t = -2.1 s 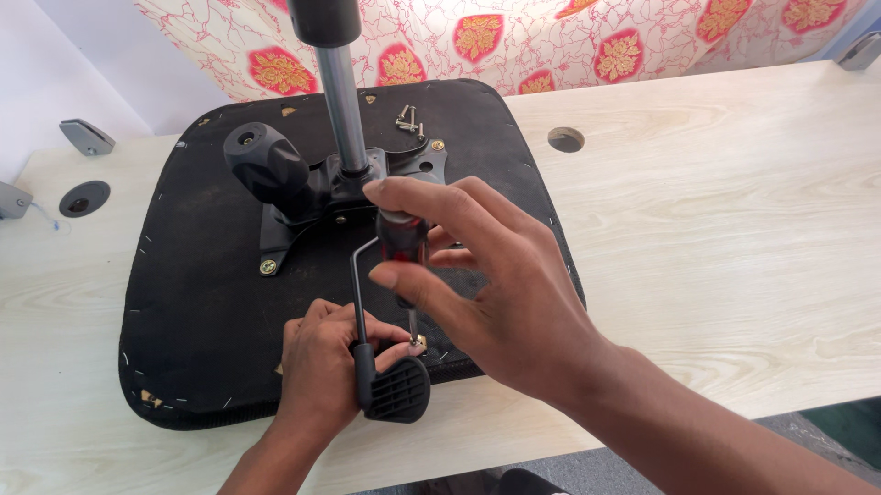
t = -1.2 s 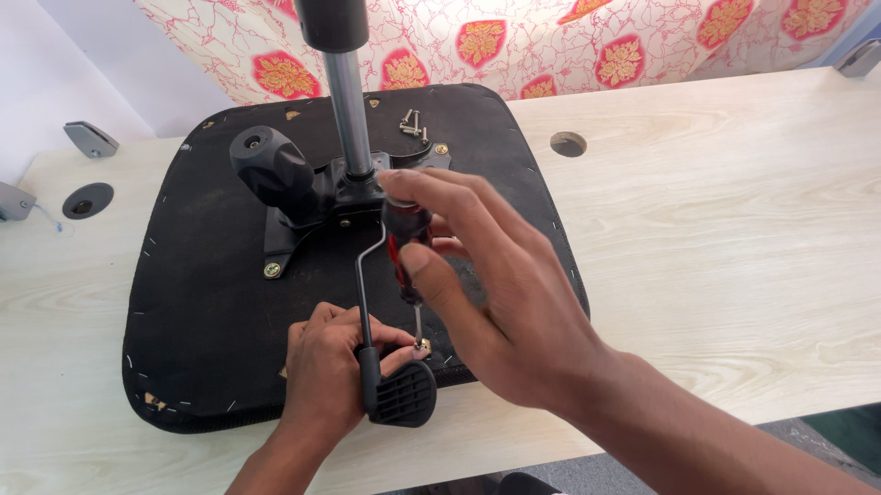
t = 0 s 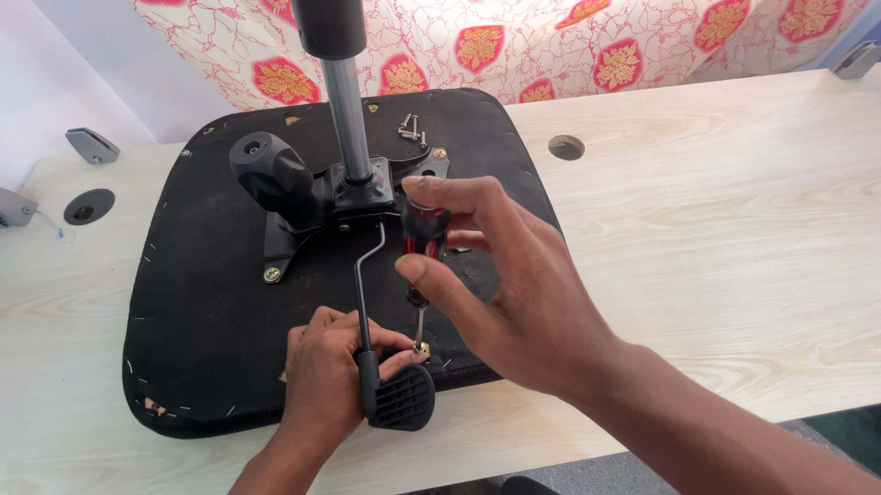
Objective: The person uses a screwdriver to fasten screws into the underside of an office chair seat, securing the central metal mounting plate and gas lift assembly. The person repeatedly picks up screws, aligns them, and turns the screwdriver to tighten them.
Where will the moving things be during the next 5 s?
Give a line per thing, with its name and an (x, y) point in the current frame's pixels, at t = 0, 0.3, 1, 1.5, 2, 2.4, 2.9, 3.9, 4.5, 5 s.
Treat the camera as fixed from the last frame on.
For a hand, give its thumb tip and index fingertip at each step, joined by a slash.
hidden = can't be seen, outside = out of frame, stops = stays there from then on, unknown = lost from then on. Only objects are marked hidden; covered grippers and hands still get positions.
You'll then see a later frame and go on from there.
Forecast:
red and black screwdriver: (423, 256) (416, 262) (402, 279) (412, 270) (428, 268) (480, 238) (479, 246) (474, 251) stops
right hand: (411, 268)/(414, 191) (402, 280)/(400, 198) (411, 276)/(379, 202) (413, 273)/(403, 192) (427, 274)/(435, 193) (483, 226)/(495, 156) (481, 235)/(493, 171) (475, 247)/(489, 181) (469, 250)/(479, 182) (469, 247)/(476, 183)

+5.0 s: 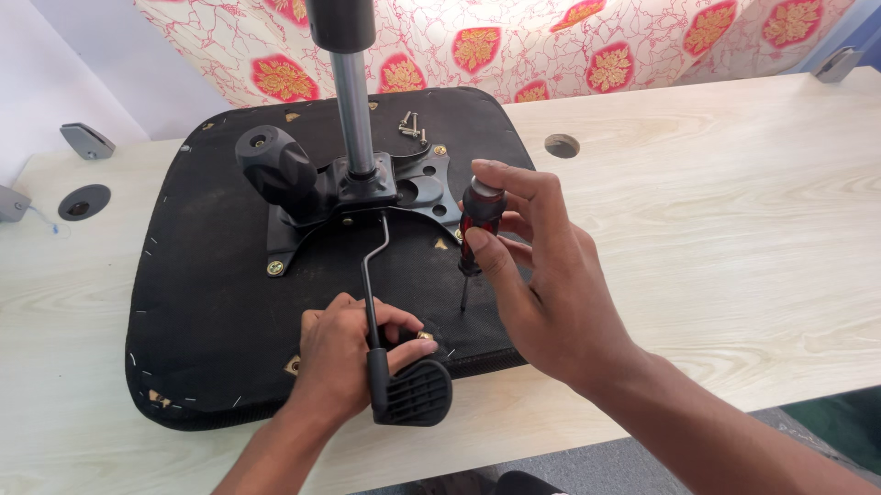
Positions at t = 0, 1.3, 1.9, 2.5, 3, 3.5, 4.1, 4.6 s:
red and black screwdriver: (475, 239) (477, 234) (476, 234) (478, 234) (479, 232) (477, 232) (448, 243) (425, 256)
left hand: (439, 346)/(418, 339) (430, 352)/(406, 332) (433, 355)/(400, 336) (426, 355)/(400, 337) (431, 356)/(403, 332) (428, 353)/(398, 321) (418, 351)/(405, 316) (418, 355)/(403, 312)
right hand: (475, 236)/(483, 173) (476, 231)/(486, 165) (476, 231)/(486, 165) (476, 231)/(486, 167) (479, 229)/(490, 163) (476, 228)/(487, 165) (441, 250)/(458, 162) (431, 272)/(426, 176)

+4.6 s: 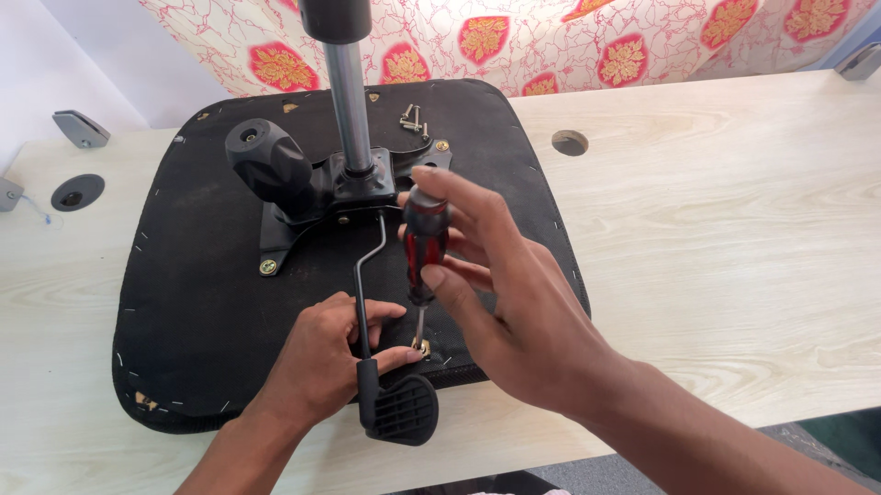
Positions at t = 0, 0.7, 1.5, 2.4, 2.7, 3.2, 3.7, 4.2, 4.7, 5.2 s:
red and black screwdriver: (424, 261) (406, 268) (423, 267) (413, 267) (412, 263) (439, 267) (430, 260) (428, 267) (420, 269) (419, 269)
right hand: (430, 278)/(426, 178) (410, 278)/(399, 198) (427, 256)/(419, 194) (399, 271)/(390, 197) (404, 280)/(393, 196) (420, 257)/(417, 177) (445, 227)/(418, 162) (429, 258)/(422, 176) (404, 262)/(390, 189) (429, 261)/(411, 180)

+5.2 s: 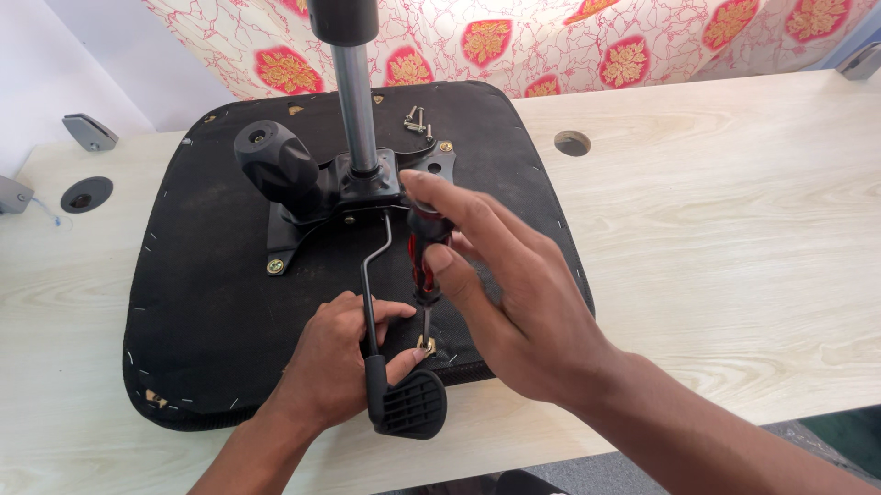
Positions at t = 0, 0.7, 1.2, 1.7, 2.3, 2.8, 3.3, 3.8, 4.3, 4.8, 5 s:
right hand: (437, 259)/(419, 178) (420, 269)/(418, 186) (431, 264)/(409, 182) (418, 266)/(411, 177) (426, 270)/(396, 184) (409, 279)/(402, 191) (412, 285)/(405, 192) (436, 249)/(409, 167) (420, 274)/(413, 185) (408, 274)/(397, 188) (417, 271)/(399, 181)

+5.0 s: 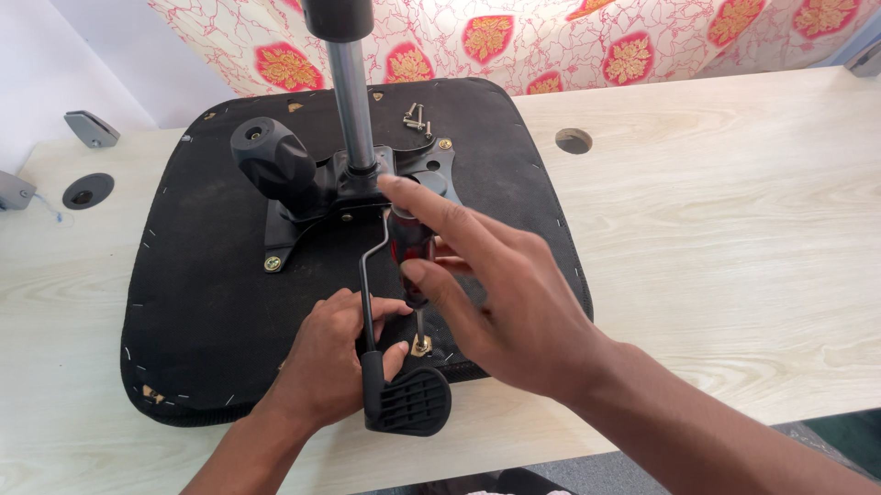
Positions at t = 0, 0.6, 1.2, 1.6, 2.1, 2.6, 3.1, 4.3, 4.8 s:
red and black screwdriver: (414, 261) (418, 264) (418, 260) (404, 268) (414, 277) (542, 261) (458, 266) (405, 302) (405, 302)
small metal screw: (421, 345) (420, 343) (421, 343) (421, 346) (422, 349) (356, 357) stops
left hand: (402, 350)/(401, 321) (404, 334)/(405, 315) (404, 335)/(406, 315) (405, 337)/(405, 318) (404, 341)/(406, 318) (404, 336)/(402, 313) (395, 333)/(364, 269) (380, 337)/(362, 276) (361, 339)/(342, 281)
right hand: (410, 269)/(392, 179) (406, 276)/(396, 191) (410, 280)/(391, 185) (401, 288)/(379, 202) (398, 289)/(388, 212) (516, 254)/(560, 201) (467, 273)/(497, 254) (523, 244)/(544, 211) (520, 257)/(538, 222)

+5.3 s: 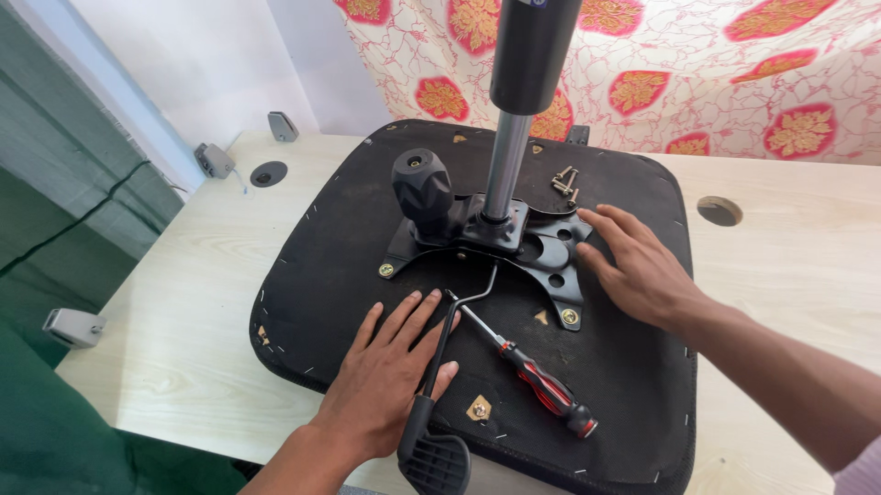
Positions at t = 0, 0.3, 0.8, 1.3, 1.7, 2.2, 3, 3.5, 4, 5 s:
small metal screw: (573, 197) hidden hidden hidden hidden hidden hidden hidden (614, 268) (384, 248)
left hand: (452, 366)/(449, 315) (454, 368)/(451, 317) (455, 370)/(452, 318) (454, 370)/(451, 317) (455, 424)/(446, 324) (448, 440)/(446, 328) (483, 433)/(466, 327) (509, 422)/(495, 320) (452, 352)/(448, 305) (396, 249)/(409, 263)
right hand: (581, 249)/(583, 210) (578, 218)/(568, 186) (583, 216)/(565, 201) (587, 208)/(586, 207) (598, 211)/(603, 204) (625, 241)/(617, 233) (661, 273)/(656, 261) (663, 274)/(658, 262) (609, 274)/(617, 258) (556, 330)/(562, 300)

